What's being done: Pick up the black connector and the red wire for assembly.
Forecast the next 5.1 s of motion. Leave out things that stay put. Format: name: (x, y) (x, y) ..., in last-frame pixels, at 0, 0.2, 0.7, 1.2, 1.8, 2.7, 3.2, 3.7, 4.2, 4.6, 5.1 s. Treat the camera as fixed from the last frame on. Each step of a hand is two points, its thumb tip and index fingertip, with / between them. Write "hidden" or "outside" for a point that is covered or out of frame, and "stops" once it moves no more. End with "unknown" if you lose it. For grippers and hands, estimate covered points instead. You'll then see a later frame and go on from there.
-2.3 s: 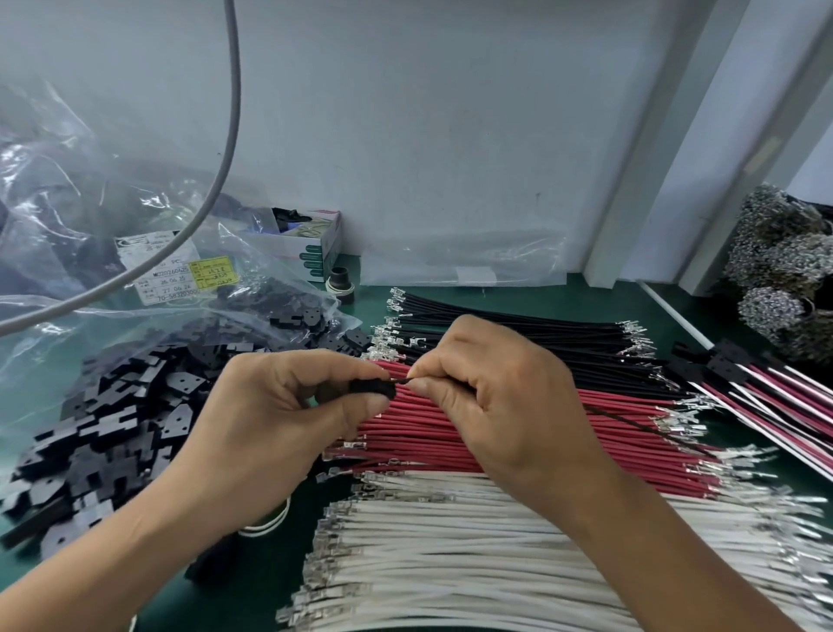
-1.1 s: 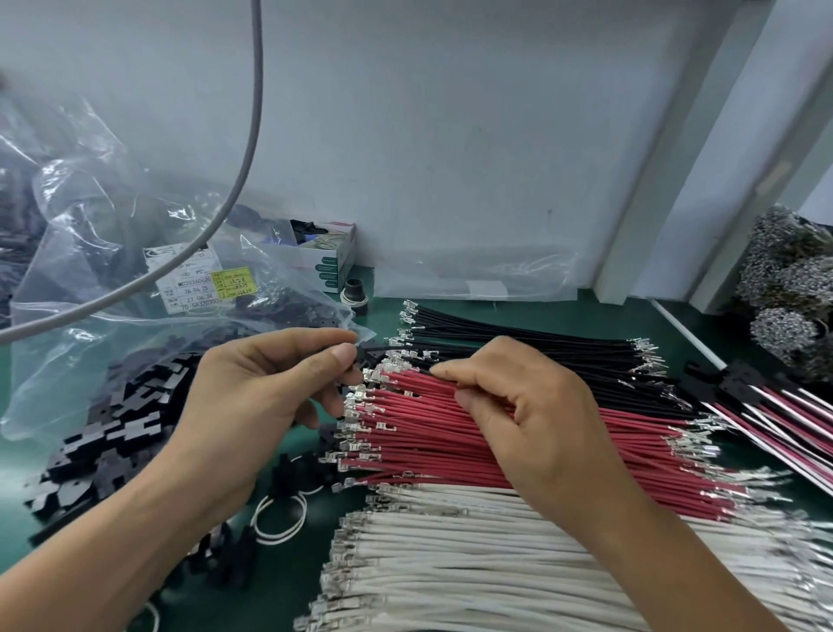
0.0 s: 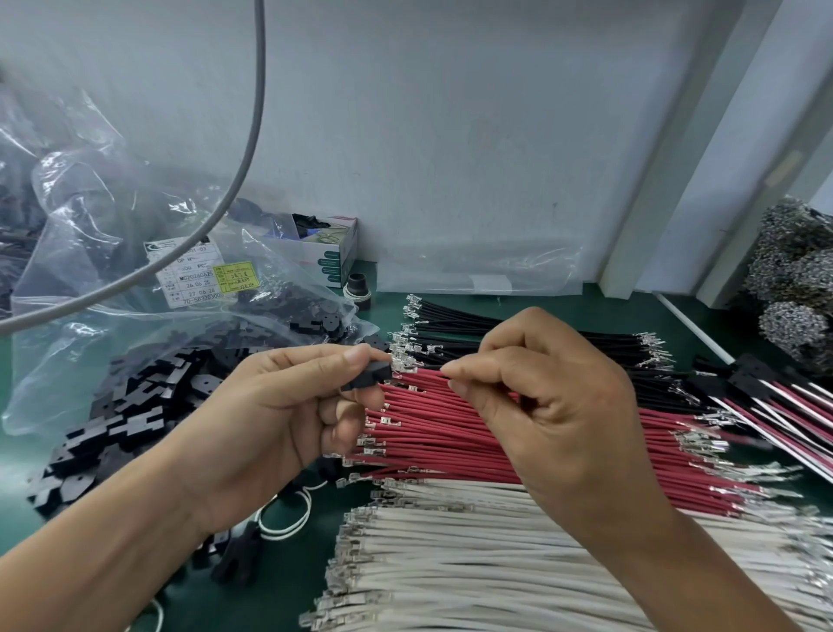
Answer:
black plastic connector: (371, 373) (367, 377) (376, 391) (386, 393) (397, 403) (381, 388) (398, 403) (398, 406) (395, 415) (396, 420) (384, 412)
black wire: (462, 369) (456, 374) (443, 388) (429, 402) (435, 403) (444, 404) (447, 417) (454, 420) (443, 430) hidden hidden
red wire: (436, 375) (428, 382) (510, 416) (507, 413) (440, 405) (616, 397) (636, 404) hidden hidden hidden hidden
white wire: hidden hidden hidden hidden hidden (450, 413) (447, 405) (448, 404) (673, 442) (657, 465) (646, 474)
left hand: (371, 367)/(390, 367) (365, 360)/(389, 370) (380, 375)/(398, 389) (393, 413)/(402, 373) (408, 426)/(410, 390) (394, 415)/(398, 374) (410, 432)/(413, 386) (410, 436)/(414, 394) (409, 444)/(417, 405) (417, 445)/(426, 409) (409, 440)/(412, 404)
right hand: (456, 376)/(449, 370) (449, 387)/(442, 379) (441, 389)/(434, 386) (438, 395)/(435, 395) (446, 403)/(450, 402) (467, 422)/(462, 429) (474, 408)/(467, 401) (492, 392)/(492, 392) (465, 415)/(459, 413) (458, 419)/(456, 416) (447, 418)/(441, 414)

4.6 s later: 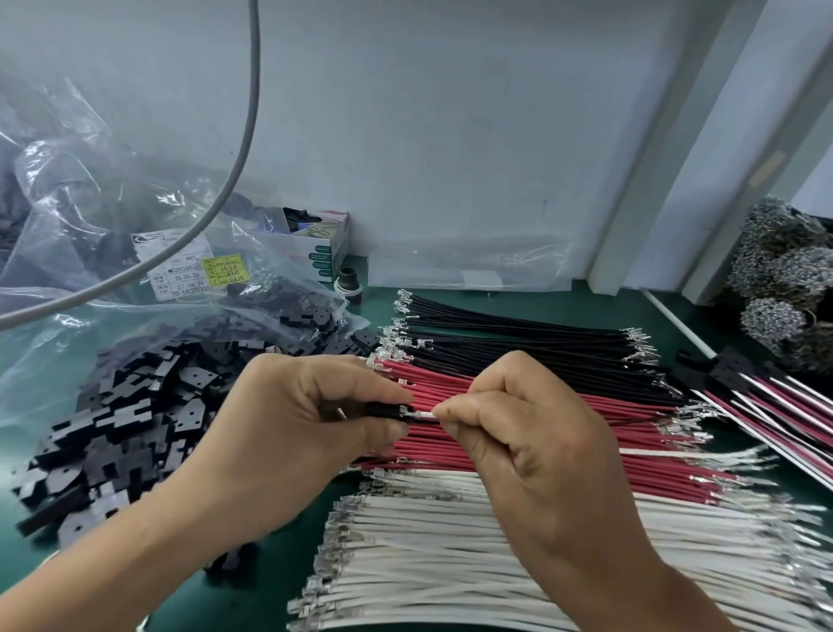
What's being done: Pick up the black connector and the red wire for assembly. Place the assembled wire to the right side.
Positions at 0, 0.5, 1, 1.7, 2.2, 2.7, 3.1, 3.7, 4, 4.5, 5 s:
black plastic connector: (385, 410) (373, 403) (368, 415) (378, 410) hidden hidden hidden hidden hidden hidden hidden
white wire: (638, 452) (627, 461) (608, 445) (612, 460) hidden hidden hidden hidden hidden hidden hidden
black plastic connector: hidden hidden hidden hidden hidden hidden (299, 342) (312, 358) (334, 356) (374, 383) (380, 397)
black wire: hidden hidden hidden hidden hidden hidden hidden (457, 305) (443, 324) (424, 375) (602, 427)
right hand: (446, 409)/(445, 407) (435, 408)/(430, 405) (424, 416)/(421, 413) (423, 400)/(428, 406) unknown

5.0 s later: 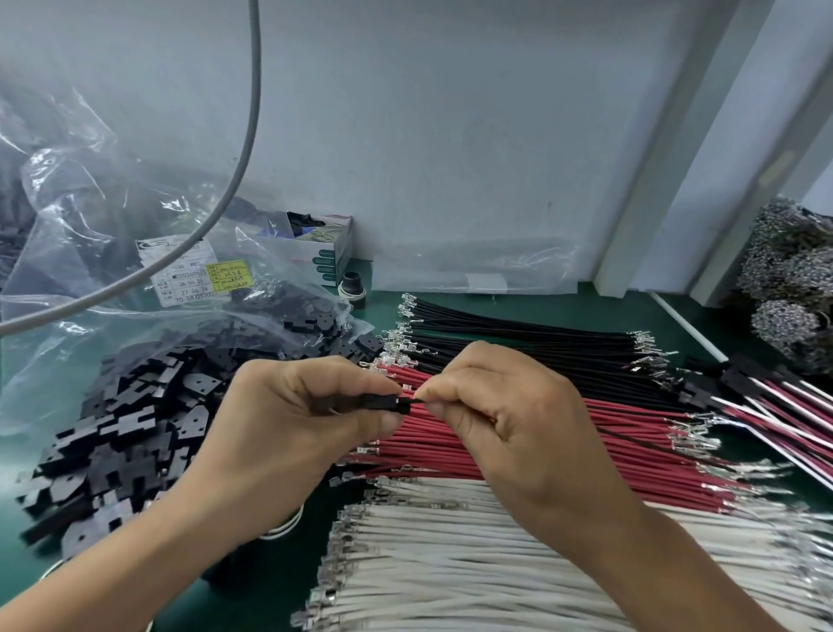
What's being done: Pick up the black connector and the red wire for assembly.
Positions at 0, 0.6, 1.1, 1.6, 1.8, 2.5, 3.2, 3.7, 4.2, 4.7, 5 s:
black plastic connector: (384, 404) (389, 389) (363, 372) (371, 359) (375, 364) (375, 371) (378, 381) (382, 397) (374, 386) (370, 382) (376, 388)
black wire: (612, 435) (422, 386) (564, 393) hidden hidden hidden hidden hidden (530, 415) (447, 407) (443, 407)
red wire: hidden hidden (415, 418) (435, 376) (426, 381) (432, 380) (637, 407) (418, 403) (557, 403) (544, 404) hidden
white wire: hidden hidden hidden hidden hidden hidden hidden hidden hidden (427, 466) (451, 393)
left hand: (400, 429)/(400, 392) (399, 408)/(403, 373) (375, 386)/(368, 337) (360, 367)/(367, 347) (360, 366)/(375, 360) (370, 363)/(383, 366) (373, 369)/(388, 378) (396, 419)/(402, 391) (391, 398)/(390, 379) (385, 399)/(387, 378) (391, 409)/(394, 379)
right hand: (432, 393)/(420, 394) (439, 382)/(443, 375) (421, 430)/(417, 420) (460, 379)/(437, 372) (442, 384)/(441, 387) (442, 386)/(446, 386) (440, 370)/(447, 383) (427, 399)/(433, 409) (396, 562)/(402, 498) (446, 466)/(436, 455) (471, 399)/(447, 403)

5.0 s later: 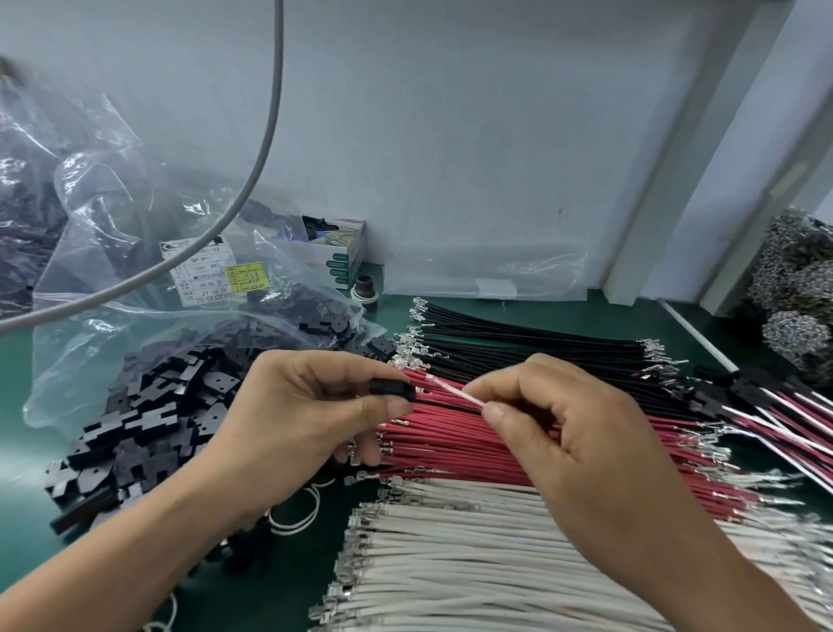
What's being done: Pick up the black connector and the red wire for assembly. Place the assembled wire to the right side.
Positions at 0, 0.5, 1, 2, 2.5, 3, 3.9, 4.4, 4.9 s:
black plastic connector: (392, 390) (396, 397) (396, 409) (407, 408) (457, 199) (747, 391) (747, 389) hidden hidden
black wire: (458, 409) (447, 420) hidden hidden (604, 264) outside hidden hidden hidden
red wire: hidden hidden hidden hidden (589, 252) outside hidden hidden hidden
white wire: (466, 396) (683, 479) (664, 491) (669, 473) (612, 255) outside hidden hidden hidden
black plastic connector: hidden hidden hidden hidden hidden (266, 412) (336, 332) (347, 362) (394, 388)
black wire: hidden hidden hidden hidden hidden hidden hidden (683, 259) (461, 381)
left hand: (407, 411)/(410, 381) (409, 421)/(416, 395) (416, 431)/(420, 407) (419, 432)/(423, 406) (303, 360)/(320, 356) (245, 442)/(266, 421) (328, 323)/(345, 317) (360, 373)/(380, 345) (406, 409)/(412, 380)
right hand: (485, 402)/(462, 405) (470, 413)/(461, 401) (463, 409)/(456, 402) (456, 400)/(463, 407) (642, 293)/(616, 276) outside (467, 341)/(465, 344) (524, 256)/(510, 252) (493, 382)/(481, 374)

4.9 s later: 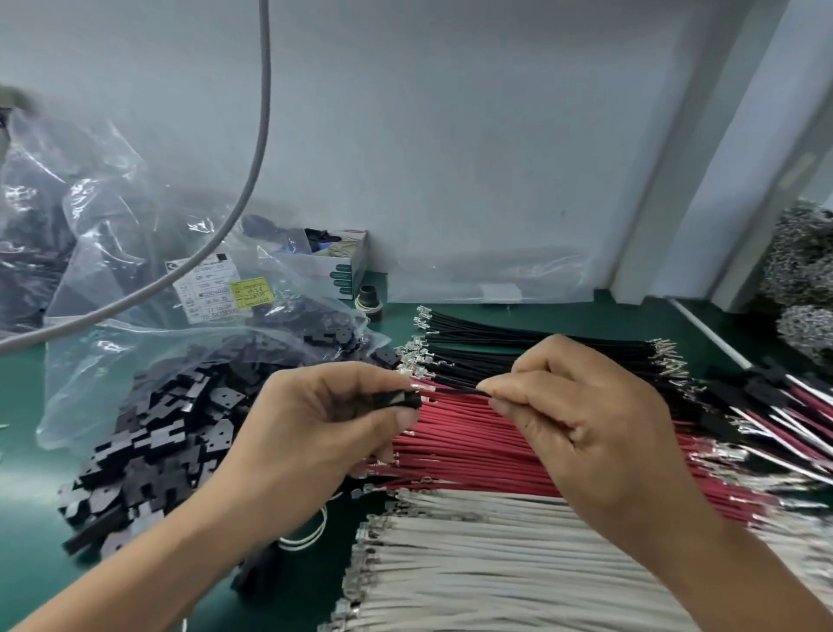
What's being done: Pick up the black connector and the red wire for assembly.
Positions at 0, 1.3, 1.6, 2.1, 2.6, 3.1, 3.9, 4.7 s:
black plastic connector: (397, 400) (404, 426) (405, 432) (407, 428) (373, 373) (374, 370) (392, 395) (388, 413)
black wire: (465, 391) (456, 423) (508, 437) (498, 437) (583, 394) (582, 391) (643, 412) hidden
red wire: hidden hidden hidden hidden (424, 417) (429, 428) (437, 392) (423, 408)
left hand: (410, 421)/(415, 391) (417, 444)/(437, 418) (423, 448)/(437, 424) (424, 445)/(440, 422) (386, 388)/(389, 358) (379, 378)/(384, 353) (390, 395)/(410, 389) (407, 424)/(416, 410)
right hand: (497, 391)/(485, 383) (470, 425)/(461, 418) (457, 436)/(448, 429) (449, 419)/(450, 425) (430, 435)/(426, 422) (436, 429)/(438, 429) (462, 389)/(447, 386) (461, 404)/(447, 402)

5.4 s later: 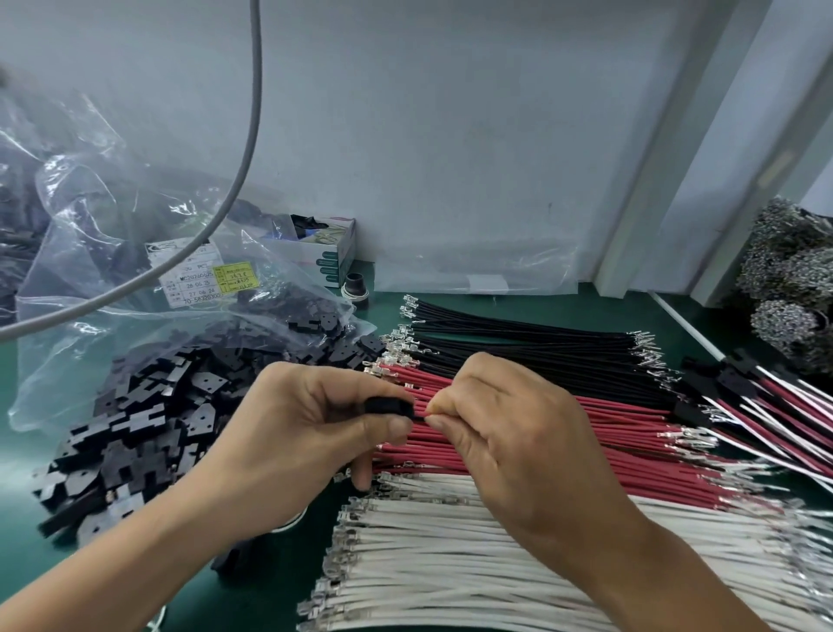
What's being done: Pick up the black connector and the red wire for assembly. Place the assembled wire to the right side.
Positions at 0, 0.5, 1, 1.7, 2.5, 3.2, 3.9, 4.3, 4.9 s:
black plastic connector: (388, 408) (378, 392) (380, 394) (374, 387) (368, 387) (370, 396) hidden hidden hidden
black wire: hidden (532, 424) (508, 421) (431, 403) hidden hidden hidden hidden hidden
red wire: (422, 412) (545, 411) (546, 415) hidden hidden hidden hidden hidden hidden
white wire: hidden hidden hidden (502, 407) (508, 424) (622, 453) hidden hidden hidden
left hand: (408, 425)/(418, 406) (397, 408)/(402, 388) (397, 411)/(404, 386) (389, 410)/(401, 384) (387, 410)/(400, 386) (389, 418)/(400, 399) unknown
right hand: (433, 402)/(441, 415) (390, 532)/(392, 509) (387, 526)/(396, 523) (454, 397)/(452, 410) (433, 411)/(437, 418) (439, 403)/(440, 410) unknown

